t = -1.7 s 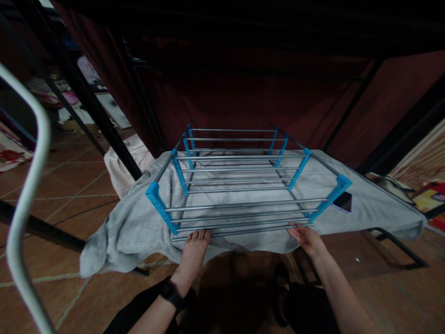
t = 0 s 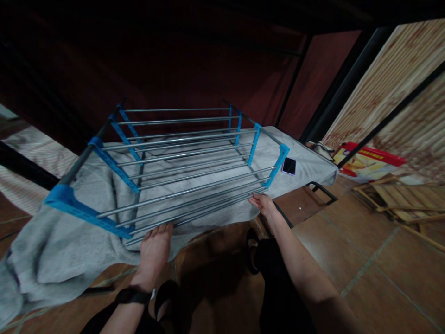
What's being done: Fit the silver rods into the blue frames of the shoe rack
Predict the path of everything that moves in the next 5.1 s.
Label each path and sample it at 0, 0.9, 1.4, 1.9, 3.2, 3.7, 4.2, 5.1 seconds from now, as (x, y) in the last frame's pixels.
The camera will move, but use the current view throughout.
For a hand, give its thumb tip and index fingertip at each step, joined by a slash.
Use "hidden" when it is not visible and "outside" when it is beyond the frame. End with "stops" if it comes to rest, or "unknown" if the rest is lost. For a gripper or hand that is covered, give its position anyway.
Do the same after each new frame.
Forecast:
left hand: (165, 236)/(173, 226) (169, 237)/(174, 229) (172, 237)/(175, 232) (172, 237)/(176, 231) (170, 230)/(174, 224) (176, 229)/(176, 226) stops

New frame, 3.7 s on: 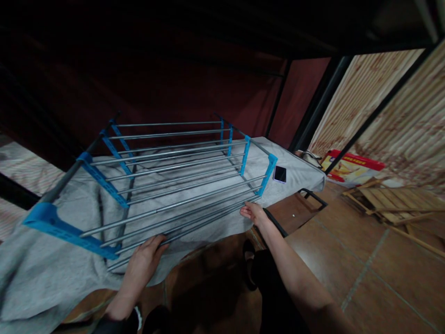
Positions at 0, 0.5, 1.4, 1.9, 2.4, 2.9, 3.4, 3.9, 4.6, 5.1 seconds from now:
left hand: (167, 245)/(167, 242) (168, 244)/(168, 242) (169, 244)/(169, 242) (170, 244)/(172, 241) (170, 244)/(171, 241) (168, 246)/(173, 243) (164, 250)/(173, 243) (169, 249)/(174, 244) (161, 252)/(168, 247) (162, 253)/(168, 247)
right hand: (244, 203)/(247, 204) (244, 203)/(246, 204) (245, 202)/(244, 206) (244, 205)/(244, 210) (235, 216)/(231, 212) (234, 216)/(230, 215) (233, 216)/(230, 215) (228, 223)/(223, 219) stops

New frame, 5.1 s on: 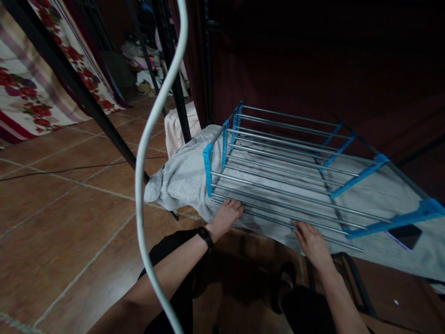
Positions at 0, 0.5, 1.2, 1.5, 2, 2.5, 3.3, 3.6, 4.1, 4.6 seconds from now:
silver metal rod: (274, 218) (273, 218) (276, 221) (271, 211) (364, 192) (363, 225) (299, 224) (291, 222) (284, 219) (280, 218)
left hand: (238, 212)/(242, 211) (238, 212)/(242, 212) (250, 227)/(261, 222) (259, 243)/(254, 243) (260, 244)/(263, 239) (260, 238)/(266, 229) (240, 216)/(249, 213) (239, 214)/(243, 215) (238, 213)/(243, 212) (238, 213)/(242, 211)
right hand: (296, 231)/(294, 227) (293, 231)/(291, 225) (296, 230)/(291, 226) (303, 231)/(300, 226) (312, 229)/(313, 224) (307, 230)/(310, 227) (330, 232)/(330, 232) (331, 234)/(332, 232) (323, 231)/(326, 229) (316, 229)/(318, 228)

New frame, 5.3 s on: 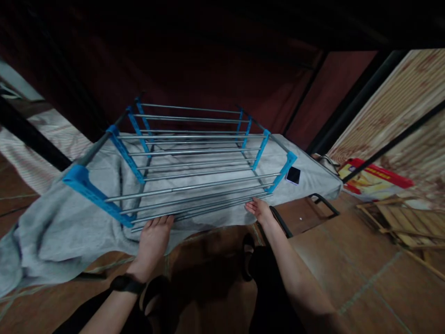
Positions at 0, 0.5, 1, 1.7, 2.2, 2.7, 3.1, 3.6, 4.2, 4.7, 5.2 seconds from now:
left hand: (165, 226)/(173, 219) (161, 227)/(170, 221) (162, 228)/(171, 220) (166, 230)/(172, 225) (168, 230)/(173, 227) (168, 230)/(172, 227) (168, 229)/(173, 227) (169, 230)/(173, 227) (168, 229)/(173, 228) (167, 229)/(173, 226) (167, 225)/(171, 221)
right hand: (254, 200)/(253, 200) (251, 199)/(253, 200) (254, 200)/(254, 199) (255, 203)/(255, 200) (256, 203)/(255, 200) (257, 202)/(257, 201) (257, 203)/(258, 200) (259, 201)/(260, 200) (259, 203)/(261, 201) (258, 203)/(261, 199) (258, 198)/(263, 197)

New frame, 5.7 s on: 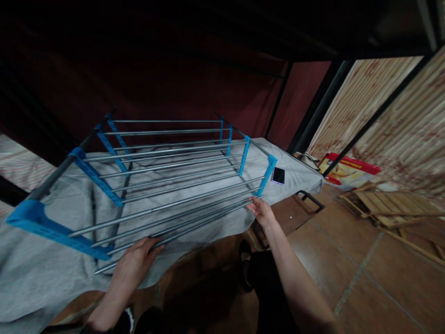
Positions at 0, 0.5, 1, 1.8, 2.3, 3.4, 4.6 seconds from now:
silver metal rod: (200, 225) (201, 220) (201, 225) (204, 223) (205, 221) (202, 224) (211, 212)
left hand: (161, 246)/(160, 244) (160, 248)/(158, 243) (161, 247)/(158, 245) (161, 248)/(158, 246) (152, 248)/(154, 248) (156, 248)/(150, 250) (161, 246)/(161, 240)
right hand: (252, 198)/(255, 198) (258, 192)/(261, 195) (256, 198)/(257, 196) (257, 200)/(258, 197) (259, 200)/(260, 198) (266, 199)/(268, 196) (241, 199)/(241, 195)

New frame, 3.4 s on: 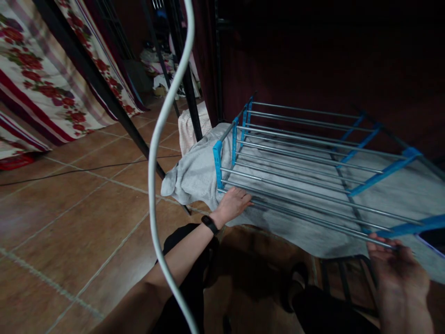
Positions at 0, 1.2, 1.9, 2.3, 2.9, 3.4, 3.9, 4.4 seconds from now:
silver metal rod: (289, 212) (308, 210) (309, 215) (312, 215) (312, 215) (316, 216) (328, 215) (337, 215)
left hand: (252, 204)/(247, 202) (253, 205)/(252, 201) (255, 214)/(254, 210) (256, 218)/(255, 215) (253, 217)/(254, 215) (255, 221)/(256, 220) (264, 233)/(265, 231) (264, 229)/(264, 225)
right hand: (397, 248)/(408, 247) (363, 221)/(364, 217) (357, 217)/(350, 217) (354, 217)/(349, 213) (349, 218)/(344, 212) (347, 216)/(342, 214) (346, 218)/(338, 212) (359, 215)/(346, 209)

